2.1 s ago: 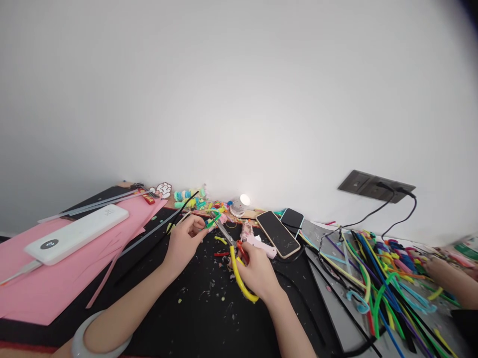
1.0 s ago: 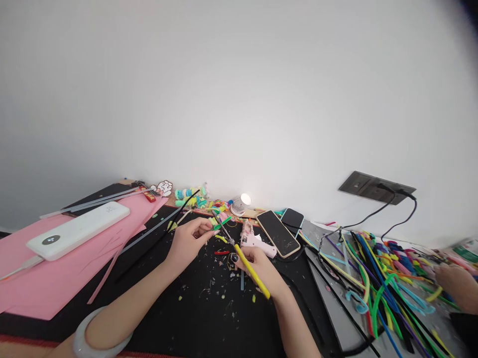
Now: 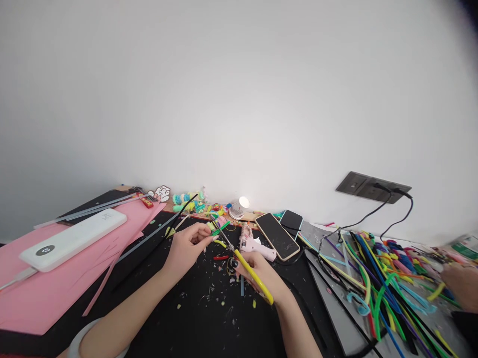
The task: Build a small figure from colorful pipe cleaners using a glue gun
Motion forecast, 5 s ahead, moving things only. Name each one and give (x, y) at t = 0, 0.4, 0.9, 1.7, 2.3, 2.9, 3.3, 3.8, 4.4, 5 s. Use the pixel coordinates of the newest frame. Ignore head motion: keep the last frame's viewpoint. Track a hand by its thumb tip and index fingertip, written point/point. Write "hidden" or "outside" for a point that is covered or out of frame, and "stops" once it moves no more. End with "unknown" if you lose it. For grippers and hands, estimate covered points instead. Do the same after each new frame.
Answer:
scissors with red and yellow handles: (240, 257) (238, 258) (237, 258) (217, 258) (242, 245) (234, 254) (232, 255) (231, 254) (238, 248) (205, 270)
short green pipe cleaner piece: (219, 230) (219, 230) (217, 230) (203, 224) (211, 224) (211, 227) (212, 230) (211, 230) (210, 224) (214, 233)
left hand: (214, 236)/(209, 236) (214, 237)/(209, 237) (213, 237)/(208, 237) (204, 224)/(199, 218) (211, 230)/(207, 228) (211, 232)/(209, 231) (212, 234)/(210, 234) (211, 234)/(209, 235) (211, 230)/(208, 231) (206, 233)/(213, 231)
right hand: (230, 265)/(243, 276) (232, 270)/(245, 275) (232, 269)/(245, 276) (225, 267)/(226, 261) (236, 248)/(240, 243) (233, 258)/(240, 256) (231, 260)/(239, 260) (231, 260)/(239, 263) (239, 254)/(243, 259) (209, 272)/(209, 261)

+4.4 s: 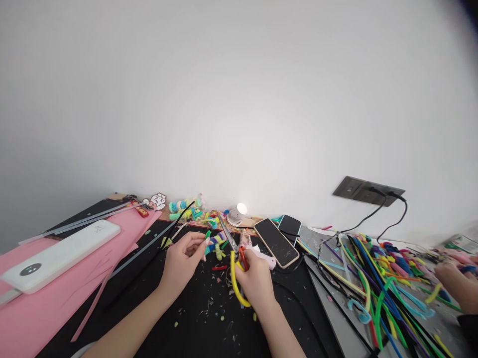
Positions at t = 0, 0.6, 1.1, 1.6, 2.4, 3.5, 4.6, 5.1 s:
scissors with red and yellow handles: (237, 259) (203, 283) stops
short green pipe cleaner piece: (208, 235) (212, 245) (224, 254) (227, 261) (238, 246) stops
long pink pipe cleaner: (102, 286) (102, 286) (102, 286) (102, 286) (102, 286) (102, 286) (102, 286) (116, 274)
left hand: (208, 241)/(205, 242) (203, 245)/(211, 242) (217, 254)/(223, 254) (221, 259)/(222, 264) (192, 227)/(189, 245) (200, 239)/(189, 253) (160, 235)/(159, 235) (153, 235)/(155, 233)
right hand: (238, 265)/(242, 269) (207, 284)/(207, 272) (228, 257)/(229, 263) (233, 257)/(238, 273) (246, 250)/(244, 262) (245, 249)/(241, 254) (247, 248)/(243, 257) (246, 250)/(244, 261)

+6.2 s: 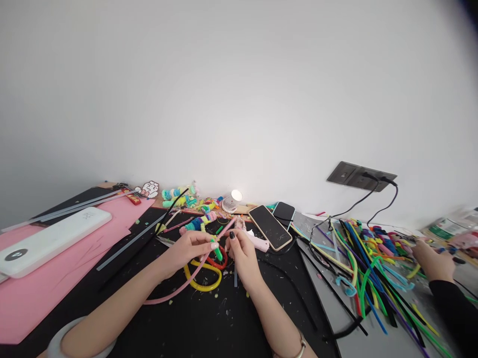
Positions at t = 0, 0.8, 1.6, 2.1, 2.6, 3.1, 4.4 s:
short green pipe cleaner piece: (217, 252) (204, 236) (207, 227) (209, 228) (209, 228) (209, 227) (208, 234)
long pink pipe cleaner: (197, 271) (211, 232) (182, 224) stops
pale pink glue gun: (251, 239) (243, 236) (240, 234) (239, 233) stops
left hand: (220, 246)/(211, 256) (208, 233)/(200, 243) (210, 232)/(208, 224) (212, 234)/(208, 229) (211, 235)/(207, 230) (210, 235)/(207, 229) (204, 241)/(205, 234)
right hand: (231, 233)/(225, 242) (250, 247)/(249, 230) (233, 240)/(231, 240) (234, 242)/(236, 246) (233, 242)/(234, 247) (233, 244)/(236, 251) (249, 238)/(246, 227)

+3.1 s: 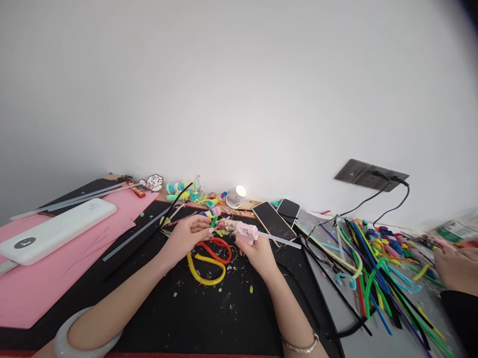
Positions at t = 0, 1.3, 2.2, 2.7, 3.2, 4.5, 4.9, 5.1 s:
short green pipe cleaner piece: (214, 222) (213, 229) (226, 240) (219, 227) (220, 232) stops
long pink pipe cleaner: (187, 218) (187, 218) (208, 257) (255, 290) stops
left hand: (215, 230)/(211, 224) (208, 236)/(209, 229) (224, 246)/(223, 236) (220, 234)/(216, 227) (222, 239)/(220, 230) stops
right hand: (238, 240)/(241, 247) (253, 234)/(250, 223) (240, 228)/(239, 241) (251, 226)/(251, 232) (235, 233)/(233, 238) stops

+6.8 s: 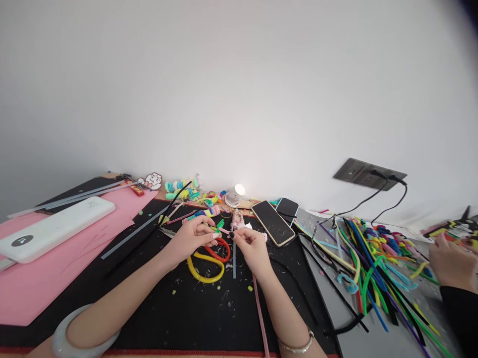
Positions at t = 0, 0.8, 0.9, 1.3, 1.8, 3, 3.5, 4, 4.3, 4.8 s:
short green pipe cleaner piece: (220, 228) (220, 229) (220, 230) (220, 232) (219, 232) (221, 236) (222, 236) (221, 238) (218, 241) (217, 243)
left hand: (220, 233)/(214, 227) (221, 235)/(218, 226) (222, 236)/(220, 226) (221, 237)/(221, 230) (221, 237)/(219, 231) (222, 243)/(220, 237) (223, 242)/(222, 237) (223, 241)/(221, 238) stops

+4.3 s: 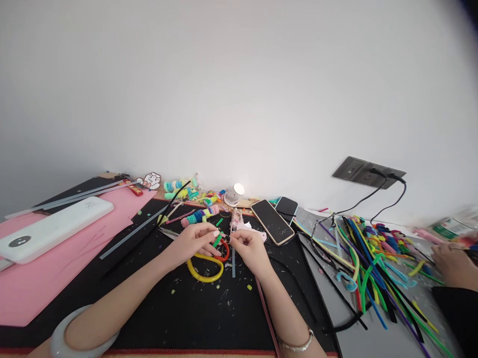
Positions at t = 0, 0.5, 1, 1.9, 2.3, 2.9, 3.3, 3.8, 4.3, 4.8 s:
short green pipe cleaner piece: (217, 241) (216, 242) (215, 243) (216, 245) (217, 245) (217, 252) (217, 255) (210, 229) stops
long pink pipe cleaner: (259, 288) (260, 288) (260, 288) (259, 288) (258, 288) (256, 288) (255, 287) (243, 280) (255, 284) (257, 266)
left hand: (221, 232)/(222, 237) (222, 235)/(219, 240) (222, 235)/(218, 241) (221, 235)/(217, 243) (221, 235)/(217, 242) (223, 238)/(219, 245) (223, 242)/(218, 250) (212, 218)/(208, 223) (214, 220)/(209, 224) (216, 223)/(212, 227)
right hand: (229, 238)/(229, 246) (227, 239)/(226, 247) (227, 240)/(226, 247) (226, 240)/(226, 246) (226, 239)/(226, 244) (224, 242)/(226, 247) (223, 245)/(226, 250) (231, 238)/(227, 231) (231, 231)/(222, 230) (220, 238)/(214, 246)

